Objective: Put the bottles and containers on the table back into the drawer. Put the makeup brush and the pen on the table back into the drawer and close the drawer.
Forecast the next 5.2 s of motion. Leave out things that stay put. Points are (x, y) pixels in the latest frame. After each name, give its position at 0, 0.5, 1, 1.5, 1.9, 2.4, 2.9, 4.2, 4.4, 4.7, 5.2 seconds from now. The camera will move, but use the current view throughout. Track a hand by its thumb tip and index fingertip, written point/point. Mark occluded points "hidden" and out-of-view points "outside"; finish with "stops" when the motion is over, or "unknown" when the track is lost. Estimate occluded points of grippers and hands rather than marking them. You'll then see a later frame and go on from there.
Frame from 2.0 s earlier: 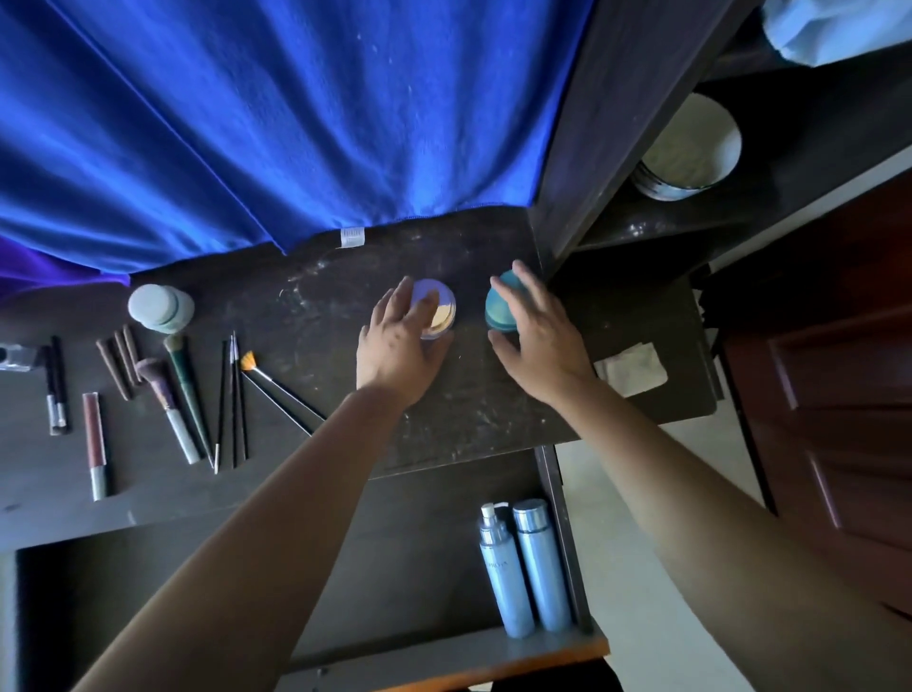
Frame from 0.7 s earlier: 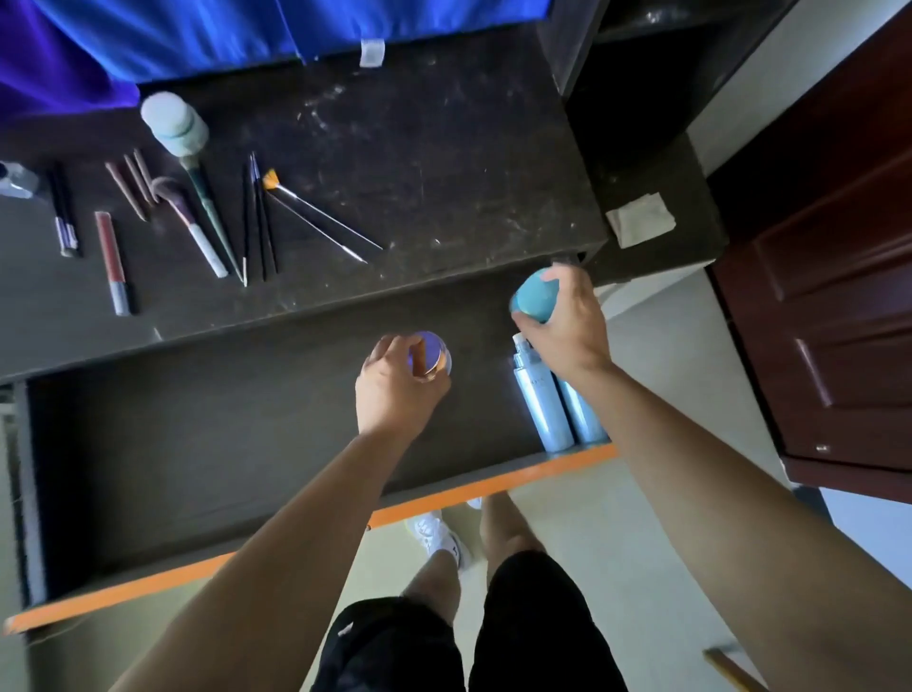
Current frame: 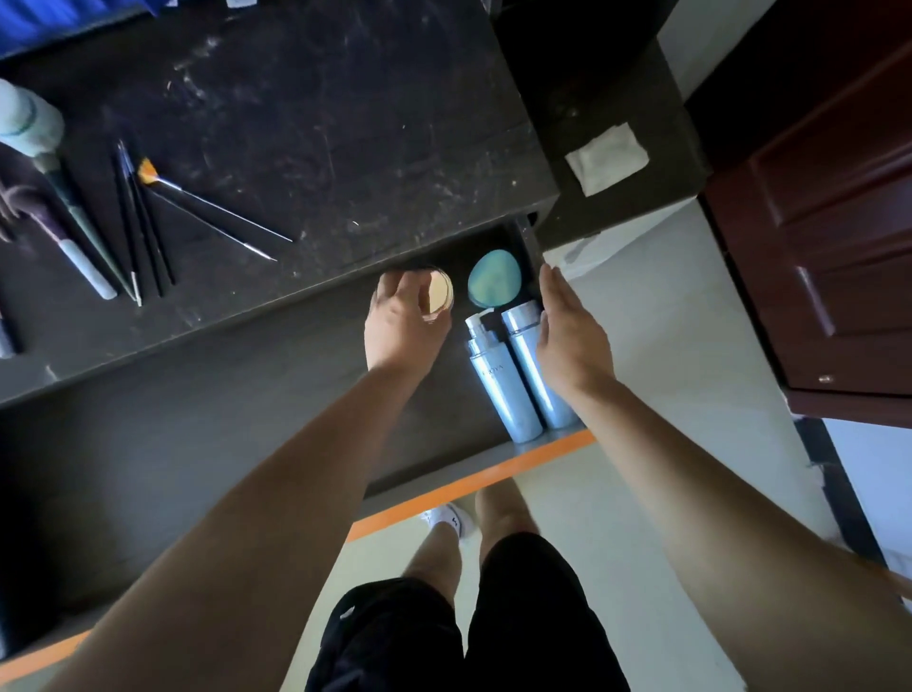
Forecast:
round gold-lidded jar: (436, 293) (457, 282) (457, 282) (457, 282) (457, 282) (457, 282) (457, 282) (457, 282) (457, 282) (457, 280) (442, 288)
small square glass bottle: outside outside outside outside outside outside outside (333, 346) (335, 328) (367, 307) (372, 303)
pale jar with white lid: (24, 118) (24, 118) (24, 118) (24, 118) (24, 118) (11, 119) (9, 132) (393, 310) (395, 298) (402, 302) (402, 302)
left hand: (443, 312)/(428, 283) (449, 313)/(439, 267) (122, 237)/outside (1, 290)/outside outside outside outside (341, 353)/(325, 338) (343, 338)/(325, 318) (380, 321)/(352, 297) (293, 344)/(270, 320)
right hand: (544, 313)/(550, 262) (536, 325)/(548, 257) (355, 240)/(425, 71) (164, 177)/(178, 32) outside (6, 145)/outside outside (380, 330)/(389, 282) (385, 314)/(394, 271) (437, 304)/(453, 264) (407, 289)/(418, 259)

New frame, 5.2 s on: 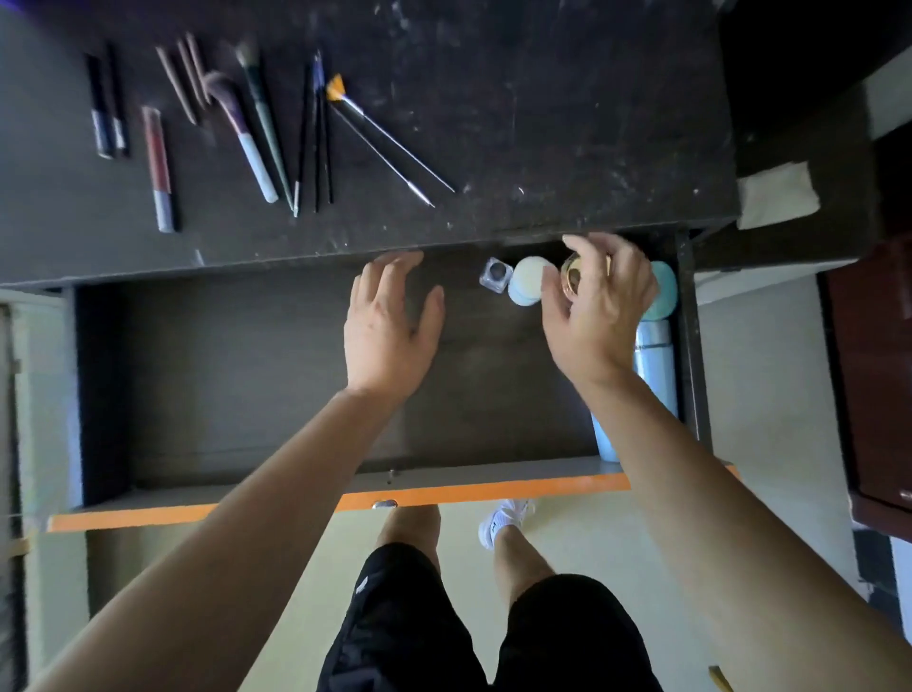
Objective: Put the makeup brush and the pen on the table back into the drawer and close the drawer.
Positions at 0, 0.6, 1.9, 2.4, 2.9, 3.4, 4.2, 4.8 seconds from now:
orange-tipped fan brush: (389, 137) (416, 143) (462, 207) (523, 360) (529, 368) (532, 375) stops
bunch of thin black brushes: (315, 136) (313, 94) (393, 215) (457, 396) (475, 389) (522, 373) stops
left hand: (431, 289)/(413, 260) (336, 116)/(294, 118) (392, 241)/(370, 251) (467, 395)/(465, 408) (480, 419)/(465, 396) (457, 411)/(450, 383) outside (66, 153)/(63, 142)
right hand: (555, 267)/(575, 239) (437, 151)/(442, 138) (493, 252)/(496, 254) (538, 400)/(542, 403) (537, 416)/(547, 396) (549, 416)/(551, 399) (287, 187)/(336, 58) (193, 134)/(254, 58)

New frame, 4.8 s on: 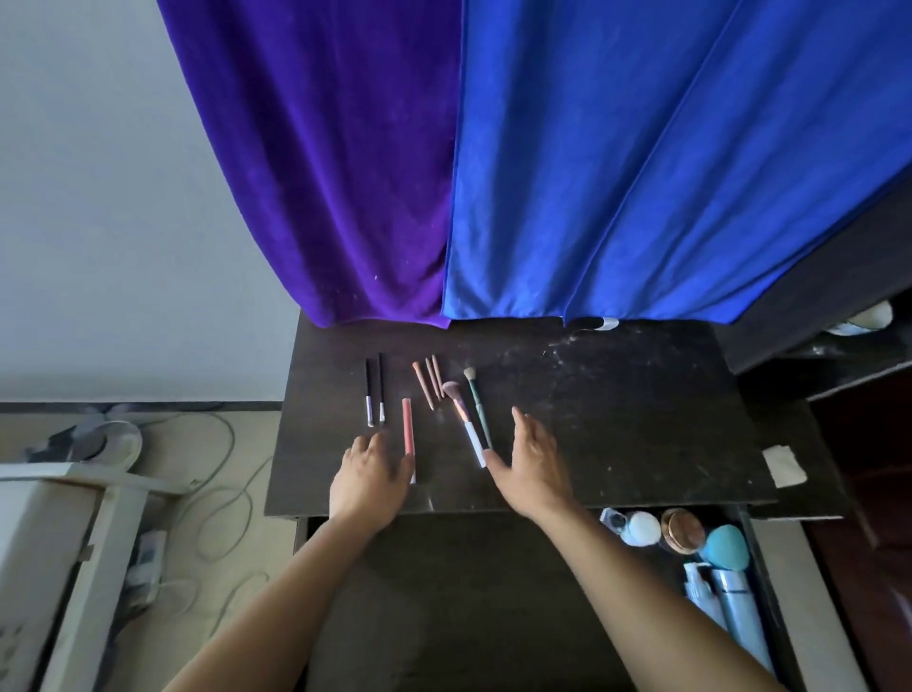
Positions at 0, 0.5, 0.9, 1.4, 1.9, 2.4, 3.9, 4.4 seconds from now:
red lip gloss tube: (408, 434) (409, 425) (413, 441) (457, 548) (512, 606) (513, 611) outside outside
pair of large makeup brushes, white and green: (472, 418) (473, 412) (508, 448) (569, 586) (595, 617) (606, 606) (599, 618) (599, 618)
left hand: (409, 452)/(387, 435) (414, 437)/(400, 437) (417, 457)/(408, 457) (461, 562)/(453, 558) (516, 621)/(508, 617) (520, 626)/(510, 623) (368, 673)/(360, 671) (366, 476)/(336, 445)
right hand: (489, 448)/(521, 406) (463, 426)/(481, 414) (502, 460)/(515, 462) (551, 580)/(565, 594) (579, 611)/(596, 628) (595, 619)/(613, 603) (449, 661)/(472, 610) (476, 482)/(502, 447)

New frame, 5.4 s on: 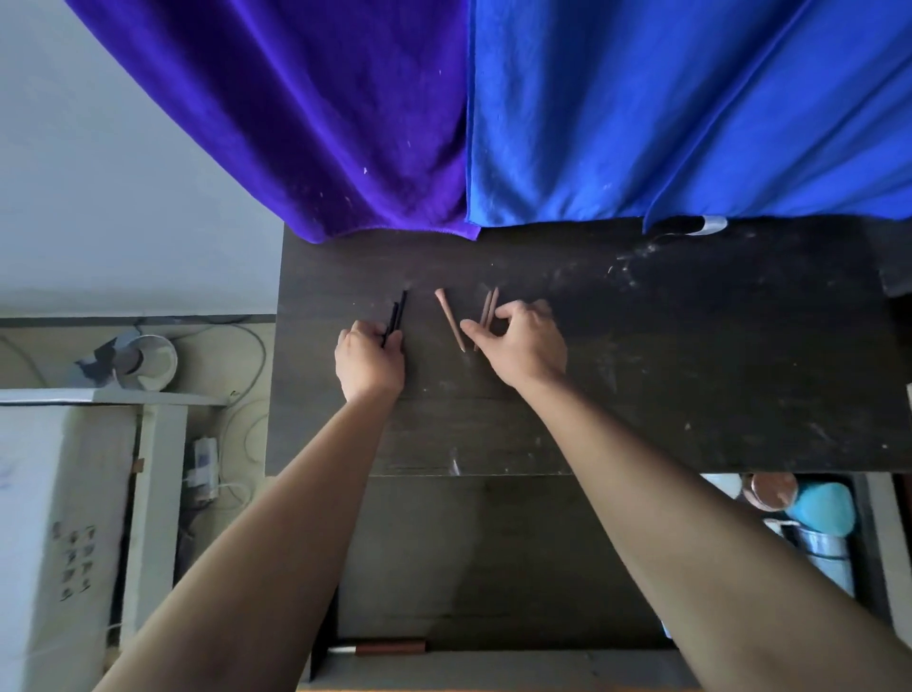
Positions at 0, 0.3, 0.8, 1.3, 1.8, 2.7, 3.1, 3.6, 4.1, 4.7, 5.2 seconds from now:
pair of black and silver makeup pens: (392, 322) (379, 345) (381, 392) (459, 526) (497, 613) (493, 593) (498, 598) (503, 616) (503, 616) (503, 616) hidden
bunch of small pink brushes: (475, 315) (440, 316) (491, 380) (579, 503) (588, 591) (553, 602) (572, 643) (585, 632) (585, 632) hidden hidden
dark drawer with orange front: (584, 578) (584, 578) (584, 578) (584, 578) (584, 578) (584, 578) (584, 578) (584, 578) (606, 584) (596, 523) (580, 484)
left hand: (393, 332)/(382, 334) (373, 356)/(364, 360) (376, 405)/(364, 410) (458, 516)/(463, 539) (503, 610)/(500, 606) (500, 616)/(483, 594) (500, 622)/(488, 603) (533, 673)/(491, 623) outside (575, 663)/(561, 602) (573, 559)/(553, 501)
right hand: (465, 322)/(496, 315) (437, 329)/(449, 318) (488, 391)/(494, 388) (571, 522)/(567, 536) (587, 608)/(598, 636) (555, 629)/(551, 596) (585, 659)/(572, 642) outside/(671, 639) outside (677, 655)/(696, 597) (661, 548)/(672, 496)

